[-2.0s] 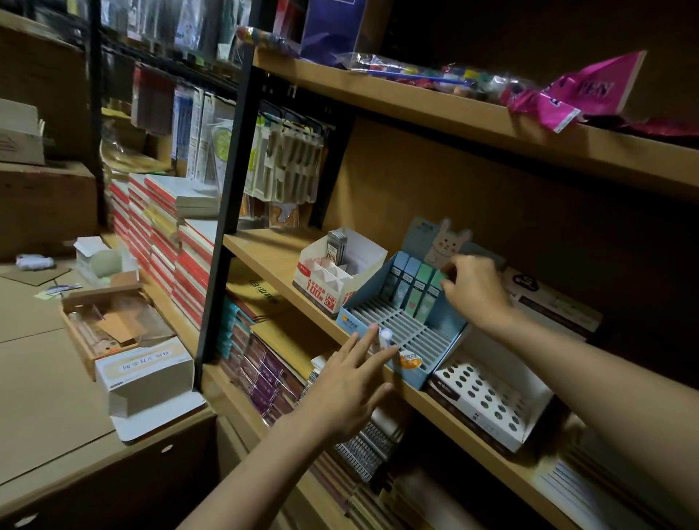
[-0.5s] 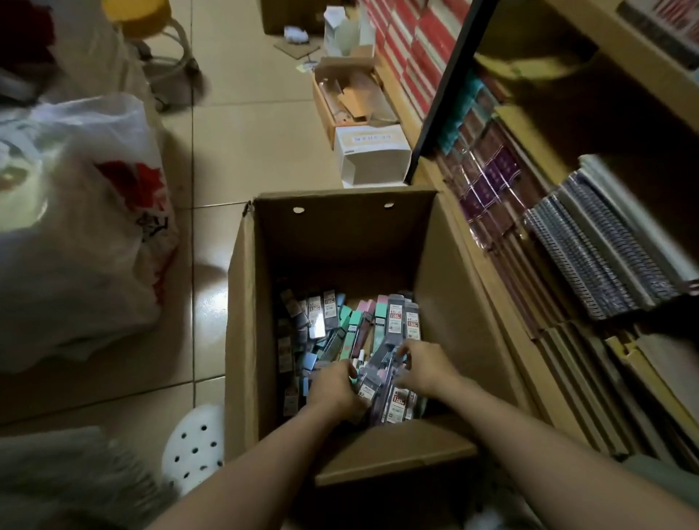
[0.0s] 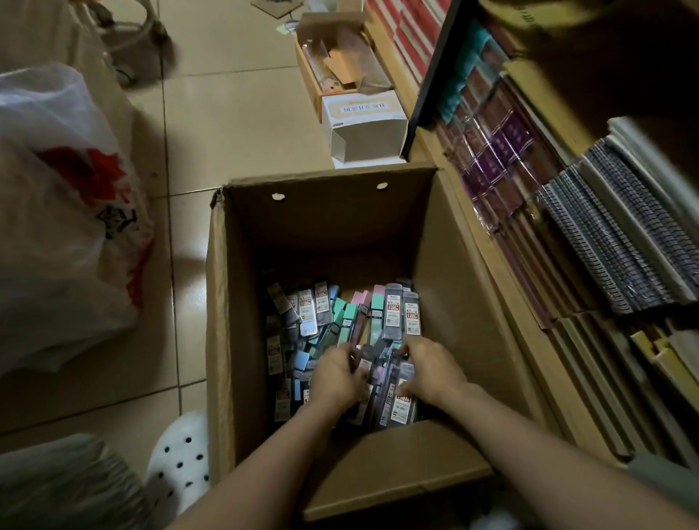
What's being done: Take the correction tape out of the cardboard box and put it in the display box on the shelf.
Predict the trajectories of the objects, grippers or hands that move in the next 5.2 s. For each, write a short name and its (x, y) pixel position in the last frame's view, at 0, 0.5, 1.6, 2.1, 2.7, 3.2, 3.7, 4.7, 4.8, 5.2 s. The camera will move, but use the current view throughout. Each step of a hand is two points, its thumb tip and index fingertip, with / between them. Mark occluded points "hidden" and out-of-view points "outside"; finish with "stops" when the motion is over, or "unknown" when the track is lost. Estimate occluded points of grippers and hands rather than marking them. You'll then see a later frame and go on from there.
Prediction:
pink slim case: hidden hidden hidden hidden hidden hidden hidden (376, 287) (393, 277) (619, 263)
black case with white label: hidden hidden (376, 321) (359, 316) (344, 325) (336, 323) (329, 316) (346, 304) (358, 287) (441, 208)
black case with white label: hidden hidden (364, 318) (346, 316) (329, 323) (317, 321) (309, 322) (322, 309) (334, 289) (415, 188)
black case with white label: hidden hidden hidden hidden (370, 339) (377, 355) (361, 388) stops
left hand: (365, 363)/(362, 352) (370, 332)/(380, 332) (373, 332)/(371, 309) (361, 330)/(357, 315) (344, 332)/(338, 322) (338, 332)/(325, 320) (330, 324)/(312, 320) (345, 307)/(339, 306) (357, 294)/(353, 289) (442, 215)/(445, 202)
right hand: (394, 389)/(398, 353) (384, 340)/(390, 328) (387, 357)/(386, 351) (368, 370)/(366, 344) (382, 327)/(384, 321) (382, 331)/(383, 318) (360, 350)/(359, 344) (372, 287)/(373, 271) (390, 272)/(394, 255) (562, 203)/(581, 182)

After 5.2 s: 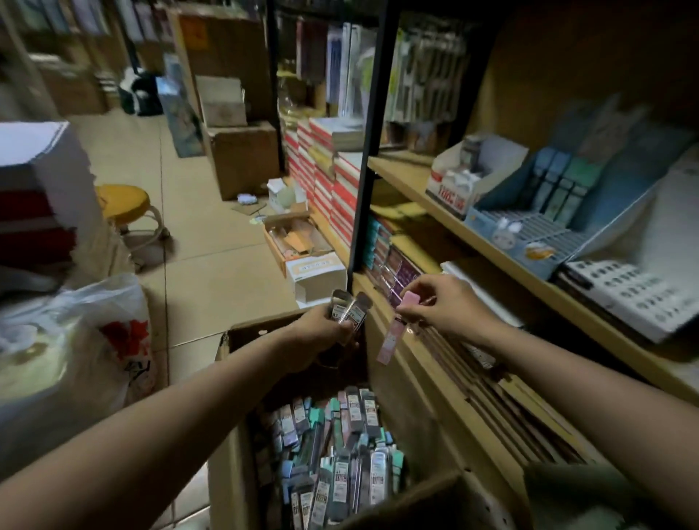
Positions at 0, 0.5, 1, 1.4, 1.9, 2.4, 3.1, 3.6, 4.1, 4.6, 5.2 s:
pink slim case: (398, 327) (567, 175) (585, 190) (588, 194) (586, 196) (582, 179) stops
black case with white label: (353, 320) (443, 240) (443, 243) (455, 258) (463, 254) (457, 241) (468, 136) (476, 156) (472, 164) (473, 166) (467, 163)
black case with white label: (339, 313) (428, 218) (423, 217) (437, 231) (442, 227) (441, 222) (391, 218) (391, 220) (389, 222) (391, 225) (396, 222)
left hand: (353, 323)/(355, 317) (445, 230)/(452, 220) (444, 230)/(447, 216) (457, 247)/(457, 231) (462, 241)/(464, 223) (458, 220)/(474, 202) (393, 206)/(399, 205) (397, 214)/(399, 209) (395, 216)/(397, 211) (396, 218)/(398, 213) (402, 218)/(406, 215)
right hand: (397, 310)/(403, 300) (580, 158)/(577, 141) (597, 166)/(604, 167) (600, 178)/(612, 172) (604, 181)/(613, 179) (455, 195)/(446, 192) (480, 98)/(482, 95) (477, 128)/(479, 130) (465, 144)/(477, 136) (471, 142)/(479, 140) (461, 147)/(469, 126)

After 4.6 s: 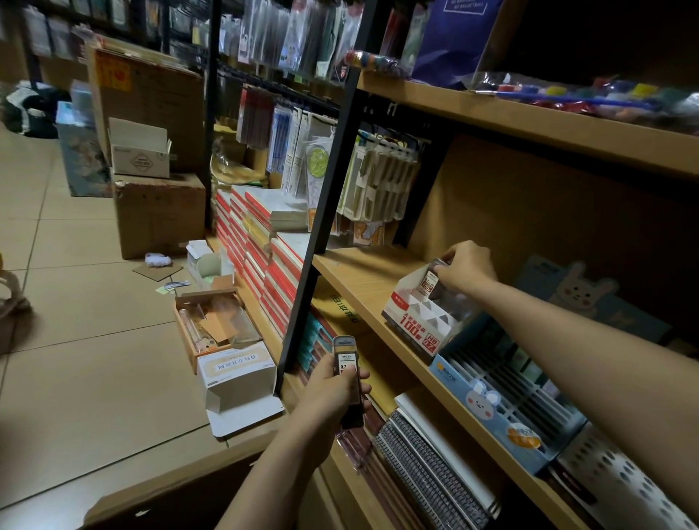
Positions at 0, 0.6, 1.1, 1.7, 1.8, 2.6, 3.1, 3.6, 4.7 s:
black case with white label: (348, 379) (354, 379) (427, 292) (461, 280) (460, 281) (452, 297) (458, 300) stops
left hand: (354, 362)/(355, 349) (361, 365)/(364, 354) (437, 281)/(440, 263) (448, 338)/(391, 273) (453, 337)/(397, 276) (454, 339)/(397, 277) (324, 473)/(328, 455) outside outside
right hand: (435, 267)/(442, 265) (426, 274)/(434, 251) (435, 259)/(429, 250) (467, 258)/(468, 255) (464, 261)/(467, 255) (460, 273)/(465, 273) (353, 425)/(346, 417) outside outside

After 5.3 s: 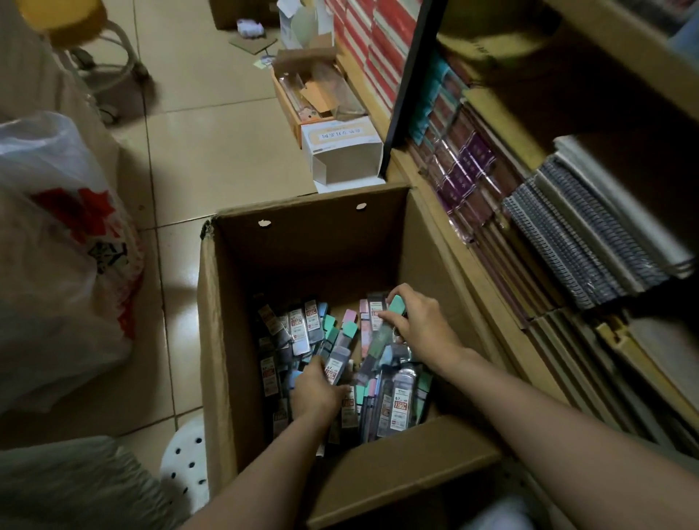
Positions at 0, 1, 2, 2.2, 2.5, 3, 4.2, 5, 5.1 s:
green-capped slim case: (383, 332) hidden outside outside outside stops
pair of black labeled cases: (335, 367) outside (692, 94) outside outside outside outside outside outside
left hand: (351, 386)/(333, 366) outside outside/(695, 6) outside outside outside outside outside outside
right hand: (381, 311)/(388, 303) outside outside outside outside outside outside outside outside

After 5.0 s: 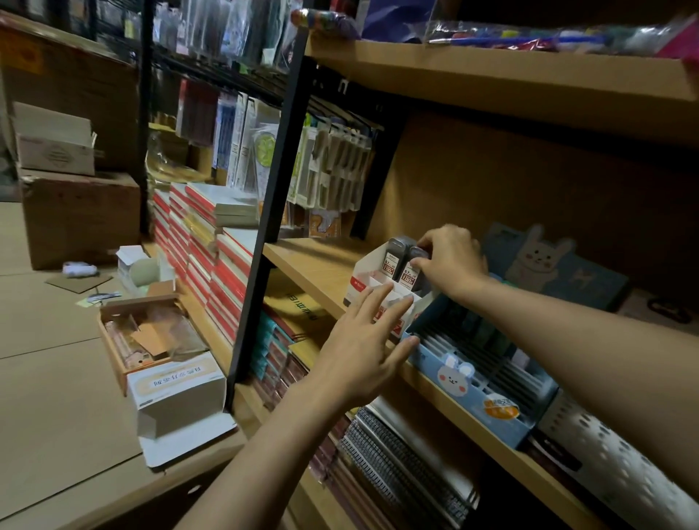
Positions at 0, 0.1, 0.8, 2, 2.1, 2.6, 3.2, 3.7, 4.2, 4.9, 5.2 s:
green-capped slim case: hidden hidden hidden hidden outside outside outside outside outside (312, 384) (324, 314)
pink slim case: hidden hidden hidden hidden hidden hidden outside outside outside (346, 408) (359, 328)
black case with white label: hidden hidden hidden outside outside outside outside outside outside (448, 377) (482, 261)
left hand: (418, 335)/(412, 286) (417, 338)/(414, 287) (293, 510)/(292, 502) outside outside outside outside outside outside (358, 394)/(350, 392) (365, 319)/(360, 311)
right hand: (412, 258)/(421, 246) (411, 257)/(419, 241) (319, 504)/(306, 503) outside outside outside outside outside outside (451, 338)/(465, 316) (486, 235)/(499, 220)

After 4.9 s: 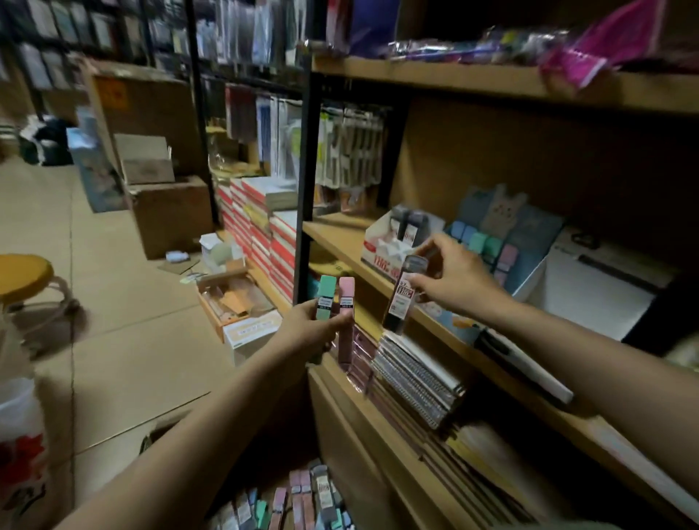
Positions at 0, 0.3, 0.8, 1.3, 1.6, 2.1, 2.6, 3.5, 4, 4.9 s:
green-capped slim case: (324, 304) (331, 265) (322, 270) (325, 270) (364, 273) (413, 286) (429, 290) (427, 301) (492, 251) (479, 263)
pink slim case: (345, 317) (352, 271) (341, 275) (348, 274) (385, 283) (508, 249) (507, 271) (503, 273) stops
black case with white label: (403, 295) (434, 221) (412, 212) (407, 229) stops
left hand: (351, 308)/(348, 309) (355, 266)/(355, 262) (344, 268)/(344, 270) (353, 268)/(350, 270) (390, 278)/(388, 278) (415, 294)/(424, 295) (427, 299)/(438, 299) (432, 293)/(431, 287) (449, 332)/(453, 298) (446, 335)/(452, 298)
right hand: (407, 273)/(416, 258) (440, 201)/(447, 189) (418, 199)/(424, 190) (418, 208)/(419, 194) (394, 257)/(396, 242) (510, 234)/(515, 224) (512, 258)/(516, 248) (443, 266)/(442, 251) (496, 233)/(502, 224) (485, 243)/(500, 223)

